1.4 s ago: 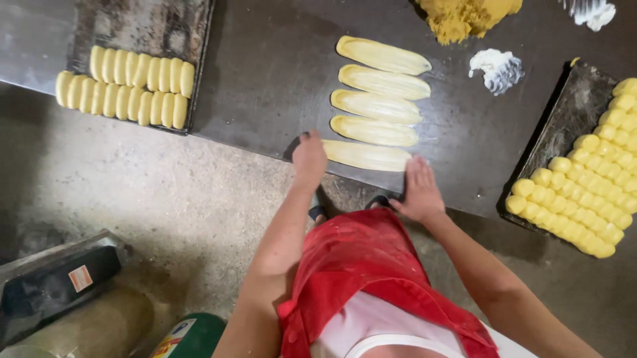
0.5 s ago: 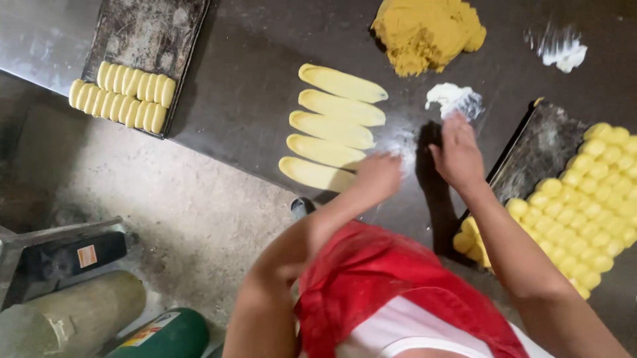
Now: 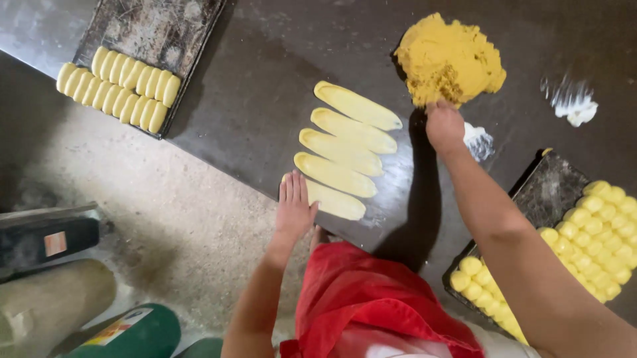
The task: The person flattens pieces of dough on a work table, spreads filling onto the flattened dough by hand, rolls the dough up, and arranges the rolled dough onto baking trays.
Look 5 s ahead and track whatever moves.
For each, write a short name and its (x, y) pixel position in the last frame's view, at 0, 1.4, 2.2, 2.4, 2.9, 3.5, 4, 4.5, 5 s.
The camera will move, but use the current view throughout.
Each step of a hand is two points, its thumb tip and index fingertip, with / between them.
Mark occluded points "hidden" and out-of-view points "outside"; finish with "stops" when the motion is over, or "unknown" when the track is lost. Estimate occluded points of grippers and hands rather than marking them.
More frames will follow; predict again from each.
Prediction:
left hand: (320, 203)/(299, 178) (275, 169)/(257, 145) (268, 166)/(251, 144) (268, 168)/(253, 146) (272, 163)/(257, 141) (267, 169)/(253, 146) (264, 168)/(249, 146) (273, 160)/(258, 137) (267, 168)/(252, 146)
right hand: (431, 114)/(429, 112) (400, 119)/(407, 95) (334, 149)/(333, 123) (329, 145)/(326, 118) (369, 152)/(371, 130) (319, 159)/(319, 137) (308, 171)/(306, 144) (428, 101)/(436, 76) (304, 183)/(301, 159)

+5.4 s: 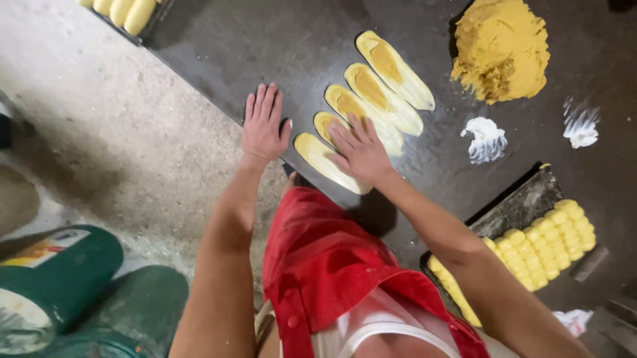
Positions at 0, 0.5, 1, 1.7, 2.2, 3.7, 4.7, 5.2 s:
pale yellow dough piece: (328, 165) (328, 165) (328, 165) (313, 161) (320, 160) (333, 142) outside outside
pale yellow dough piece: (335, 134) (335, 134) (335, 134) (335, 134) (335, 134) (335, 134) (335, 134) (367, 162)
left hand: (290, 126)/(278, 95) (290, 123)/(280, 91) (290, 125)/(278, 92) (294, 166)/(296, 137) (343, 186)/(341, 162) (333, 138)/(337, 126) outside (368, 168)/(354, 137)
right hand: (337, 162)/(335, 133) (365, 176)/(371, 146) (461, 91)/(458, 89) (315, 190)/(316, 159) (403, 232)/(412, 206) (489, 222)/(527, 218) (440, 225)/(478, 213) (462, 239)/(498, 224)

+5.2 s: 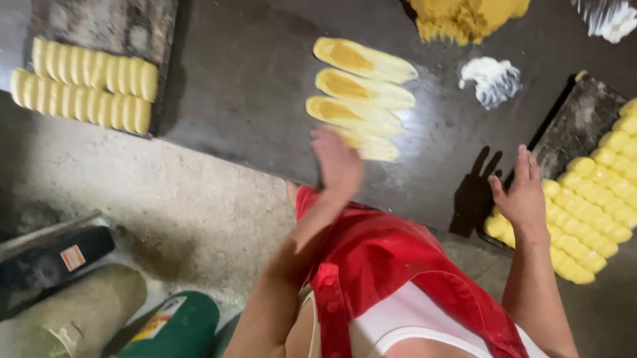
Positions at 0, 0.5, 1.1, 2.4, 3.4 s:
pale yellow dough piece: (362, 145) (372, 142) (385, 139) (58, 150) hidden
left hand: (358, 150)/(330, 129) (402, 157)/(387, 134) (390, 149)/(372, 128) (79, 112)/(63, 104) (389, 135)/(373, 111)
right hand: (491, 177)/(524, 146) (514, 183)/(541, 150) (529, 186)/(560, 152) (432, 190)/(448, 152) (519, 188)/(539, 152)

